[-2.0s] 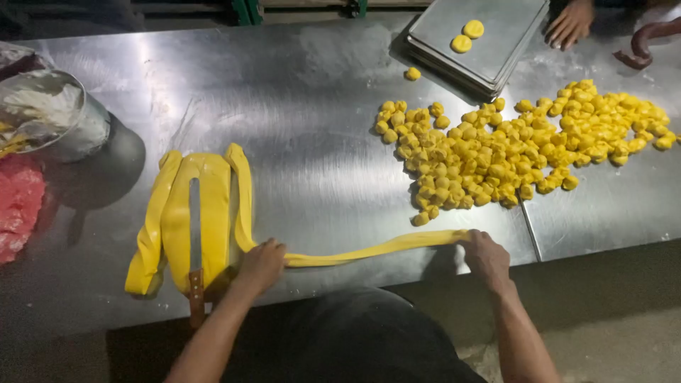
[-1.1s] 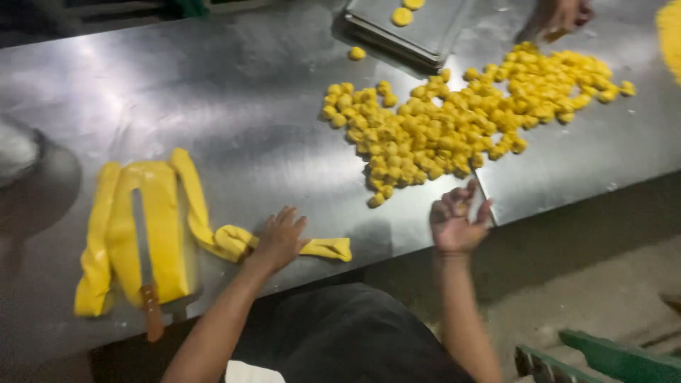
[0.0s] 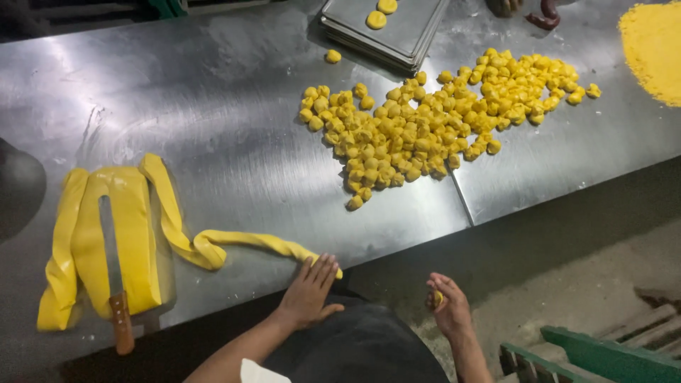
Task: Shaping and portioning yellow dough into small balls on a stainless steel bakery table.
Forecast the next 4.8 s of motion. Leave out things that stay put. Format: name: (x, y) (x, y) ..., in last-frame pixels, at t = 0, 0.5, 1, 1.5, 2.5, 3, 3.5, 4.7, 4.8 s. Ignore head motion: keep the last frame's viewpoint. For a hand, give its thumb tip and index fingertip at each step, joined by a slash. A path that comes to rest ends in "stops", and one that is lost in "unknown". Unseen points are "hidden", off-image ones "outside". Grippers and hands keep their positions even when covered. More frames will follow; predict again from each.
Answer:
long yellow dough rope: (208, 250) (215, 259) (180, 291) (144, 302) (150, 328) (150, 338) (208, 291) (155, 300) (146, 305)
small yellow dough piece: (436, 298) (429, 290) (378, 232) (322, 168) hidden hidden hidden hidden hidden
left hand: (348, 301)/(339, 257) (369, 276)/(358, 241) (272, 262)/(268, 267) (223, 261)/(223, 269) (283, 254)/(280, 252) (269, 234)/(263, 236) (225, 213)/(225, 210) (231, 214)/(233, 213) (224, 214)/(223, 190)
right hand: (439, 281)/(434, 275) (427, 290)/(429, 280) (362, 236)/(364, 227) (327, 154)/(321, 151) (269, 252)/(263, 234) (268, 209)/(277, 219) (229, 297)/(244, 298) (237, 280)/(241, 282) (218, 267)/(215, 255)

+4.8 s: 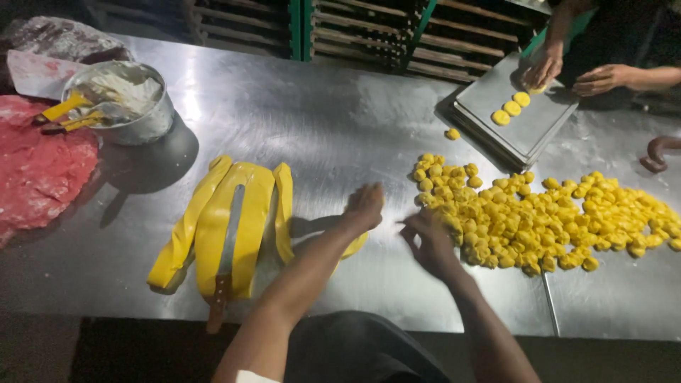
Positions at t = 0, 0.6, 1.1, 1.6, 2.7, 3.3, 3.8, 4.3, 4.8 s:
long yellow dough rope: (287, 256) (311, 271) (285, 262) (305, 269) (306, 269) (301, 265) (305, 260) (295, 258) (298, 261)
left hand: (373, 207)/(378, 188) (439, 223)/(431, 228) (375, 224)/(381, 193) (438, 237)/(428, 234) (449, 222)/(443, 220) (411, 228)/(421, 210) (467, 205)/(456, 210) (396, 219)/(406, 189) (450, 228)/(447, 225)
right hand: (395, 236)/(395, 226) (444, 210)/(441, 215) (402, 230)/(405, 208) (443, 213)/(435, 213) (453, 202)/(451, 210) (422, 228)/(422, 218) (475, 194)/(471, 204) (411, 217)/(411, 209) (463, 205)/(453, 210)

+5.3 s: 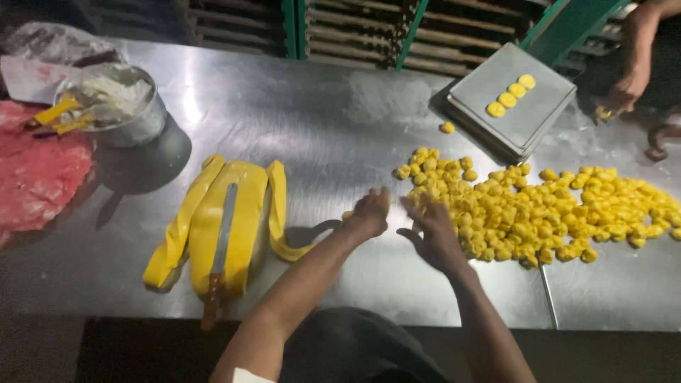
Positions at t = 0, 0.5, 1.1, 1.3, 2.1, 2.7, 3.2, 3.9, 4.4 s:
long yellow dough rope: (287, 253) (293, 257) (281, 264) (286, 265) (286, 261) (292, 227) (315, 223) (294, 229) (305, 234)
left hand: (380, 217)/(384, 193) (430, 218)/(425, 221) (398, 232)/(398, 220) (399, 222)/(388, 221) (385, 239)/(377, 238) (370, 219)/(370, 216) (406, 230)/(389, 232) (362, 225)/(361, 225) (376, 236)/(366, 236)
right hand: (396, 231)/(400, 215) (437, 199)/(430, 205) (395, 223)/(388, 219) (404, 207)/(404, 204) (391, 228)/(395, 218) (377, 281)/(374, 286) (417, 217)/(423, 211) (365, 272)/(373, 285) (392, 223)/(393, 213)

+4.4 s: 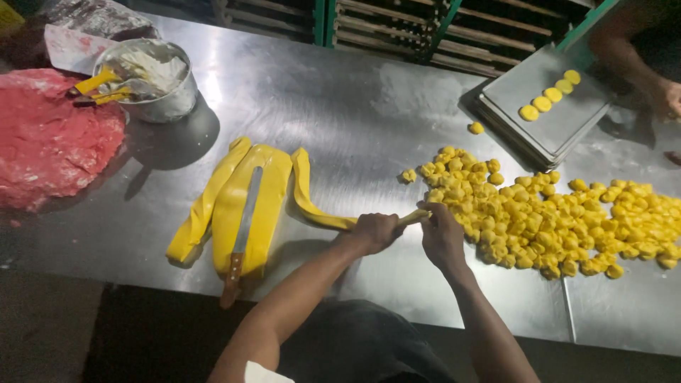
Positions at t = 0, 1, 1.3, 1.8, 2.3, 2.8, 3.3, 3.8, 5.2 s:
long yellow dough rope: (330, 220) (327, 219) (339, 210) (336, 180) (353, 194) stops
small yellow dough piece: hidden hidden hidden hidden hidden hidden (422, 273) (462, 244) hidden
small yellow dough ball: hidden hidden hidden hidden hidden (417, 169) (417, 169) (424, 159) (378, 123)
left hand: (402, 228)/(392, 227) (392, 217)/(394, 201) (437, 230)/(426, 230) (375, 213)/(381, 187) (423, 218)/(411, 219) (429, 215)/(419, 218) (408, 219)/(407, 220) (424, 174)/(415, 162) (327, 168)/(327, 157)
right hand: (422, 217)/(423, 206) (409, 218)/(409, 209) (435, 210)/(429, 202) (409, 220)/(414, 206) (438, 207)/(439, 201) (435, 200)/(437, 211) (425, 251)/(425, 263) (471, 235)/(468, 224) (391, 215)/(394, 204)

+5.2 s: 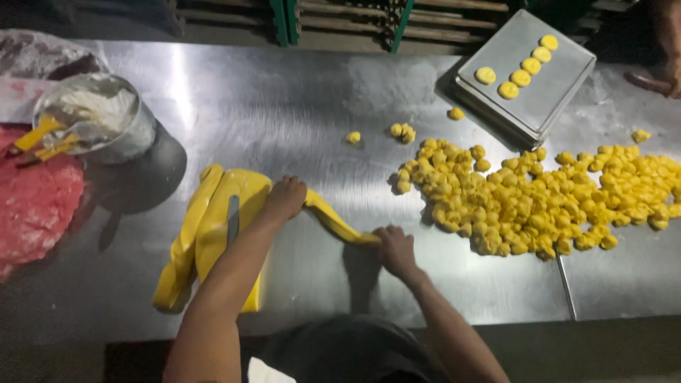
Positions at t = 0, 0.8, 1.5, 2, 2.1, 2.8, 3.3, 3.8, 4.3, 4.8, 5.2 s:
long yellow dough rope: (332, 220) (395, 283) (390, 287) (397, 274) (409, 291) (424, 258) (381, 268) (403, 275) (398, 236) (384, 284) (343, 255)
left hand: (302, 202)/(302, 189) (377, 283)/(370, 245) (336, 291)/(321, 257) (332, 287)/(318, 271) (341, 290)/(327, 277) (465, 268)/(442, 265) (401, 235)/(399, 233) (459, 257)/(454, 248) (414, 239)/(411, 238) (432, 255)/(426, 254) (383, 251)/(378, 251)
right hand: (374, 245)/(376, 233) (431, 289)/(458, 268) (453, 310)/(472, 290) (468, 295)/(478, 295) (483, 291)/(490, 288) (455, 259)/(450, 246) (428, 277)/(420, 287) (470, 248)/(472, 237) (431, 282)/(428, 292) (442, 244)/(440, 236) (392, 236)/(391, 247)

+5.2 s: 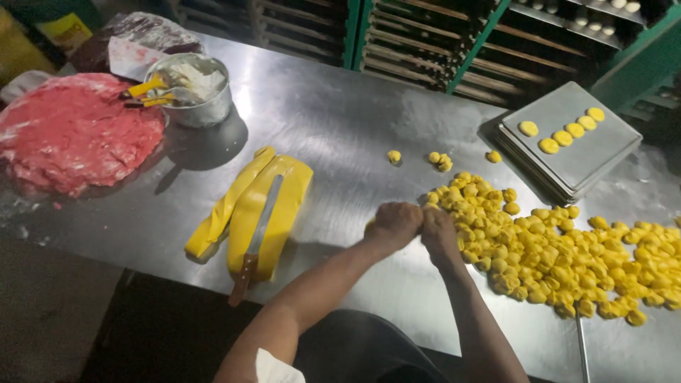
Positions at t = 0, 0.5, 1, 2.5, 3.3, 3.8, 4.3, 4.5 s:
long yellow dough rope: (375, 226) (378, 254) (393, 220) (360, 253) (365, 246) (415, 218) (361, 232) (375, 230)
left hand: (414, 220)/(409, 222) (404, 217)/(407, 200) (412, 218)/(405, 219) (399, 211)/(394, 206) (391, 208)/(394, 194) (439, 219)/(430, 218) (376, 209)/(374, 210) (398, 211)/(402, 180)
right hand: (424, 211)/(421, 224) (414, 217)/(413, 211) (420, 209)/(417, 218) (403, 207)/(401, 196) (395, 237)/(401, 230) (440, 198)/(433, 192) (391, 242)/(398, 253) (399, 212)/(414, 208)

